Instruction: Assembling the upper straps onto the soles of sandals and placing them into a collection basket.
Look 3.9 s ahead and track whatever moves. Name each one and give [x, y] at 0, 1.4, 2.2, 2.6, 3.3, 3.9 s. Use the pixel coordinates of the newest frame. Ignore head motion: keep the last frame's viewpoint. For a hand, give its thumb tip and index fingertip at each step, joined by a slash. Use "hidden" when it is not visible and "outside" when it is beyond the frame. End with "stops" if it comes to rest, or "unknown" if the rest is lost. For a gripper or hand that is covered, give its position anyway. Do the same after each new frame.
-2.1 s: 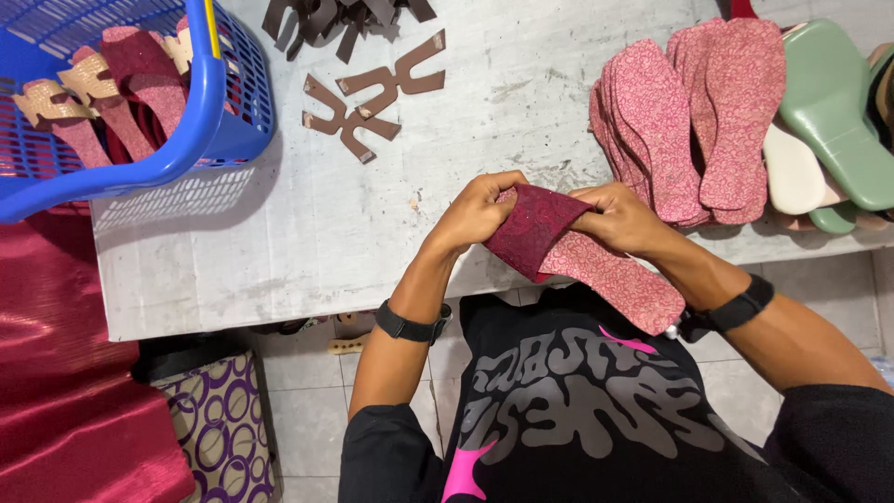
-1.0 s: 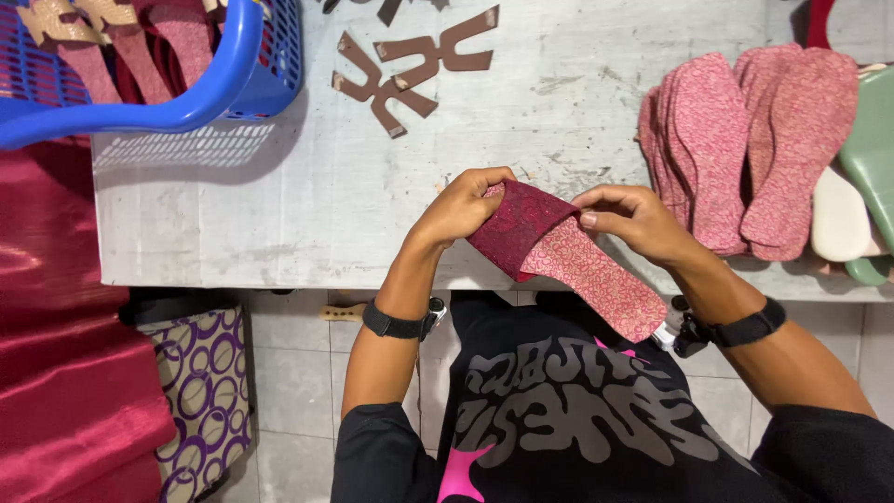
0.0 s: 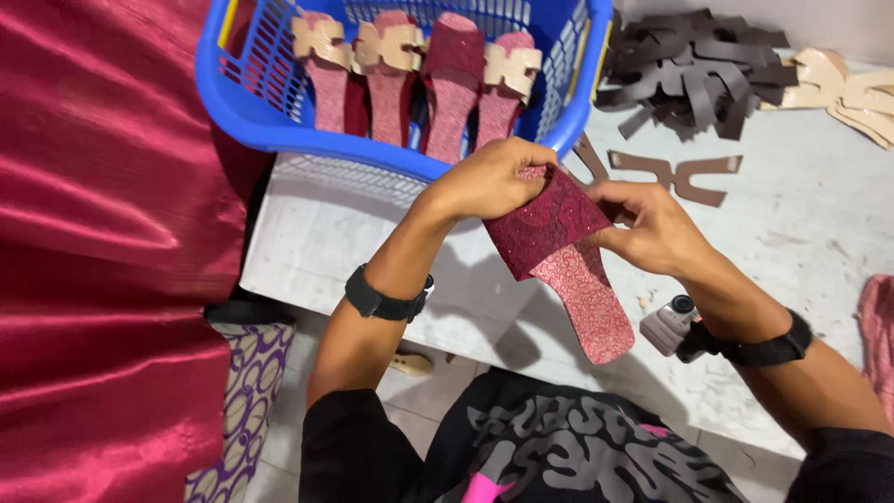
pink sandal with maroon strap: [564, 261] [466, 33] outside [373, 61] [379, 74] [380, 84]
left hand: [543, 183]/[561, 174] outside outside outside/[369, 21] [386, 13]/[374, 33] [378, 34]/[376, 43]
right hand: [582, 239]/[571, 215] [493, 16]/[505, 11] outside [398, 50]/[410, 30] [402, 66]/[417, 51] [400, 80]/[412, 62]

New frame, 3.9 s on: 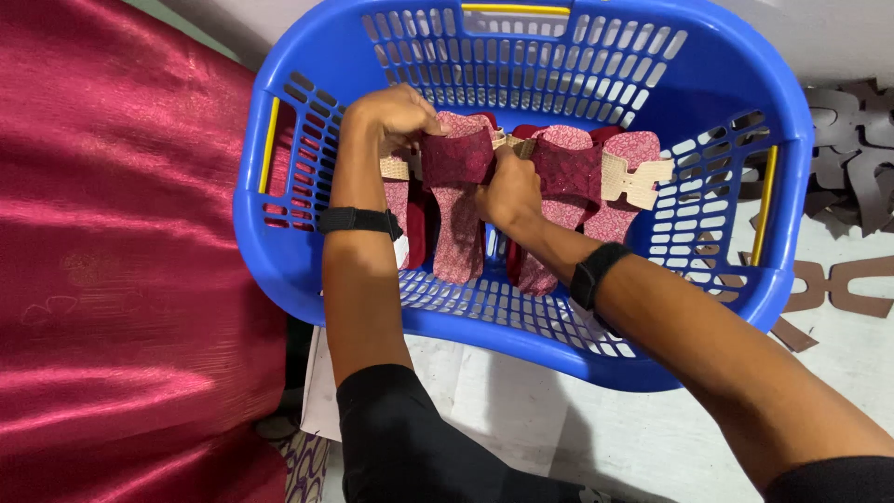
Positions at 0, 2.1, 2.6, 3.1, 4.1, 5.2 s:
pink sandal with maroon strap: [458, 193] [451, 192] [541, 209] stops
left hand: [447, 128]/[444, 137] [443, 115]/[428, 109] [381, 110]/[379, 106] [768, 229]/[768, 227] outside outside

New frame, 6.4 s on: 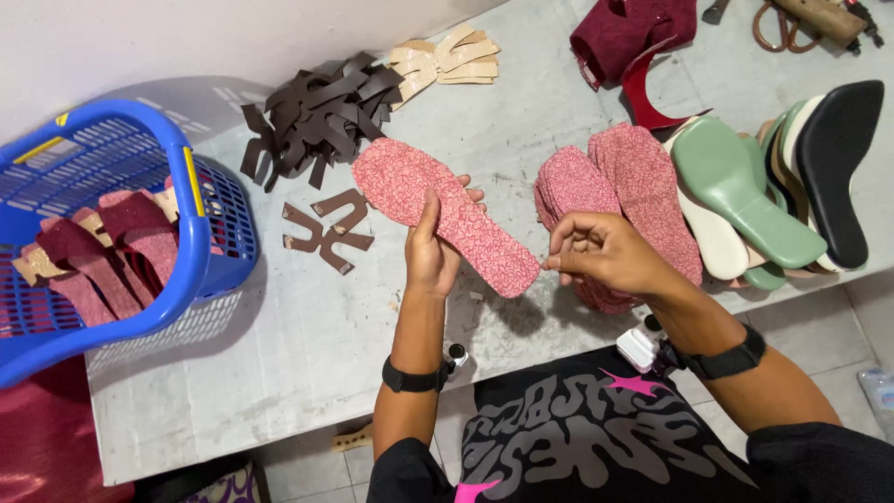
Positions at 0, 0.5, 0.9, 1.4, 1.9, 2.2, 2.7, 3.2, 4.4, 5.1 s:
pink patterned insole: [444, 215] [366, 231] [327, 244] [341, 241] [361, 211] [382, 211] [395, 228] [369, 297] [275, 412] [333, 397]
maroon fabric strap: [615, 42] [615, 42] [615, 42] [615, 42] [597, 18] [598, 18] [539, 15] [455, 160] [375, 306] [395, 327]
left hand: [427, 191]/[461, 179] [355, 214]/[381, 195] [322, 225]/[342, 209] [355, 223]/[367, 212] [374, 210]/[388, 205] [365, 205]/[404, 207] [407, 217]/[414, 211] [404, 280]/[388, 239] [341, 386]/[292, 313] [384, 373]/[345, 330]
right hand: [551, 259]/[555, 254] [553, 269]/[554, 267] [561, 253]/[556, 250] [580, 132]/[589, 132] [623, 12]/outside [602, 14]/outside [564, 8]/[572, 8] [496, 158]/[487, 157] [391, 306]/[380, 298] [407, 320]/[397, 315]

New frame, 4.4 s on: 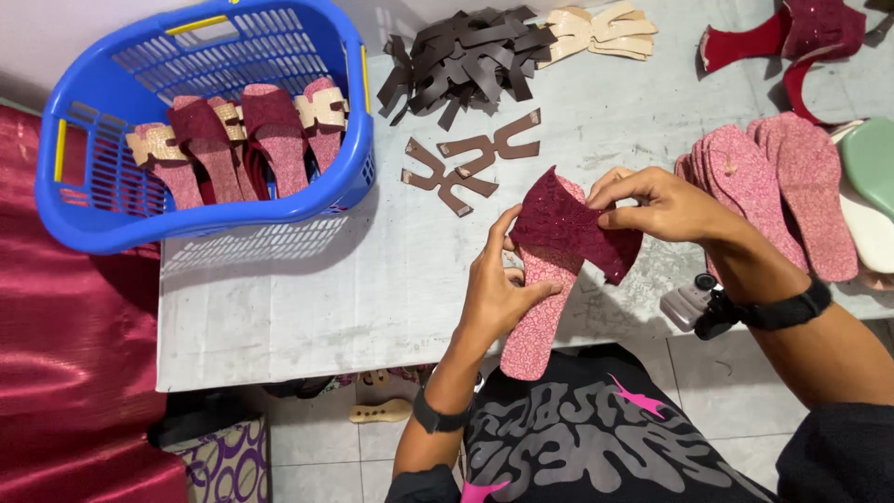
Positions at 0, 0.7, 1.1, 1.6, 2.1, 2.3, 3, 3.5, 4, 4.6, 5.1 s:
pink patterned insole: [545, 279] [576, 288] [589, 302] [585, 302] [584, 299] [582, 302] [576, 294] [570, 282] [560, 279] [543, 279] [543, 275]
maroon fabric strap: [570, 231] [592, 253] [601, 269] [597, 269] [597, 263] [596, 266] [584, 258] [577, 249] [556, 247] [527, 252] [530, 249]
left hand: [560, 289]/[520, 206] [587, 292]/[546, 245] [605, 308]/[544, 228] [586, 298]/[545, 228] [576, 287]/[544, 231] [556, 235]/[545, 232] [559, 211]/[554, 227] [551, 199]/[555, 215] [532, 201]/[538, 213] [503, 207]/[516, 217] [505, 204]/[517, 212]
right hand: [607, 225]/[589, 218] [627, 239]/[608, 237] [622, 253]/[604, 254] [616, 250]/[600, 251] [613, 247]/[597, 248] [611, 247]/[597, 249] [599, 234]/[586, 234] [595, 224]/[583, 225] [594, 216]/[592, 201] [562, 242]/[562, 214] [560, 238]/[547, 219]

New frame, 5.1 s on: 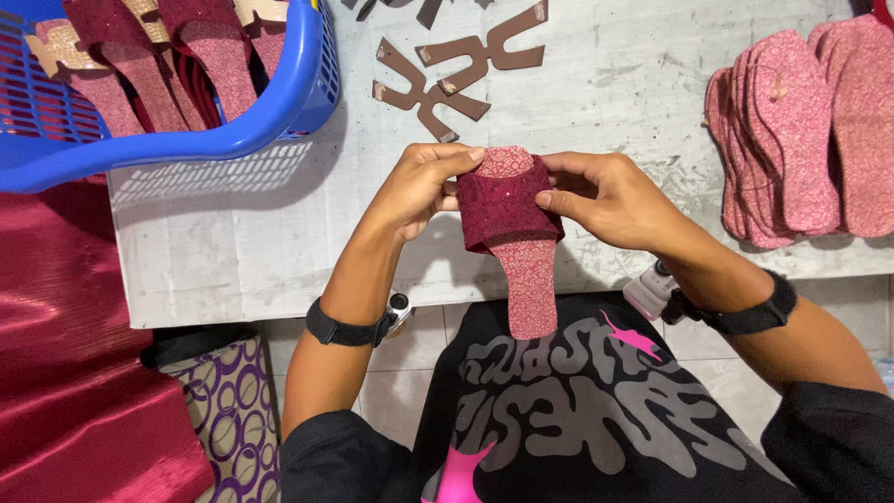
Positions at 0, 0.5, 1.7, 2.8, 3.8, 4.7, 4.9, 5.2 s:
pink patterned insole: [520, 243] [515, 241] [515, 248] [533, 235] [509, 192] [516, 201] [510, 192] [501, 197]
maroon fabric strap: [507, 207] [505, 205] [512, 216] [534, 198] [502, 137] [511, 146] [512, 144] [500, 149]
left hand: [476, 151]/[493, 160] [480, 149]/[493, 160] [492, 162]/[490, 153] [504, 140]/[501, 130] [483, 184]/[482, 166] [491, 190]/[489, 182] [496, 193]/[499, 183] [496, 197]/[495, 184]
right hand: [542, 200]/[529, 171] [530, 143]/[528, 163] [535, 179]/[540, 181] [566, 168]/[551, 154] [584, 137]/[556, 152] [540, 187]/[528, 170] [540, 186]/[528, 171] [526, 195]/[516, 177]

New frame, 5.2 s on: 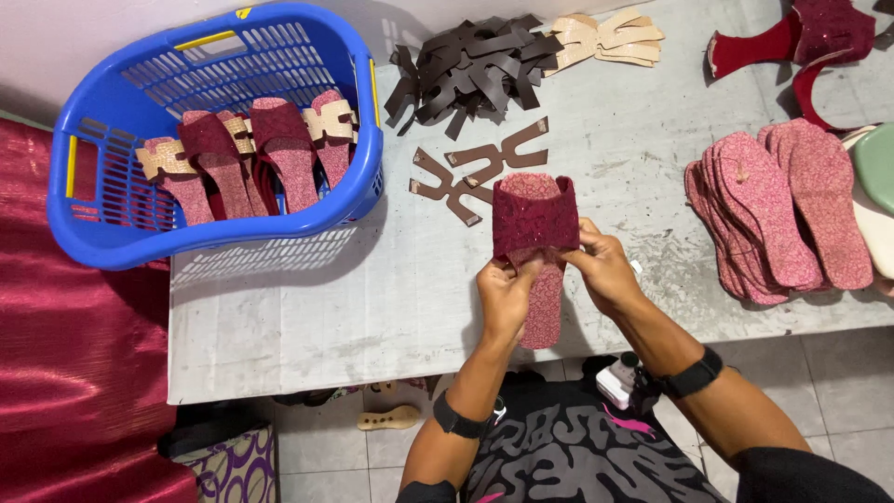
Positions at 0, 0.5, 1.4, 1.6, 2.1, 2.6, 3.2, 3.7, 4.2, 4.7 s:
pink patterned insole: [538, 258] [532, 278] [531, 294] [535, 296] [542, 299] [565, 305] [673, 288] [759, 259] [763, 226] [771, 205]
maroon fabric strap: [535, 221] [541, 257] [547, 274] [555, 279] [565, 282] [589, 284] [700, 268] [789, 243] [784, 206] [790, 185]
left hand: [535, 258]/[532, 248] [519, 288]/[528, 271] [522, 304]/[532, 289] [523, 308]/[534, 293] [527, 298]/[542, 260] [551, 305]/[569, 268] [660, 281]/[676, 260] [757, 248]/[770, 229] [754, 217]/[761, 197] [742, 204]/[754, 180]
right hand: [558, 257]/[549, 243] [584, 244]/[581, 243] [565, 263]/[544, 241] [571, 267]/[543, 235] [583, 265]/[568, 261] [612, 266]/[584, 259] [728, 251]/[708, 250] [808, 229]/[787, 234] [822, 188]/[806, 185] [853, 174]/[810, 151]

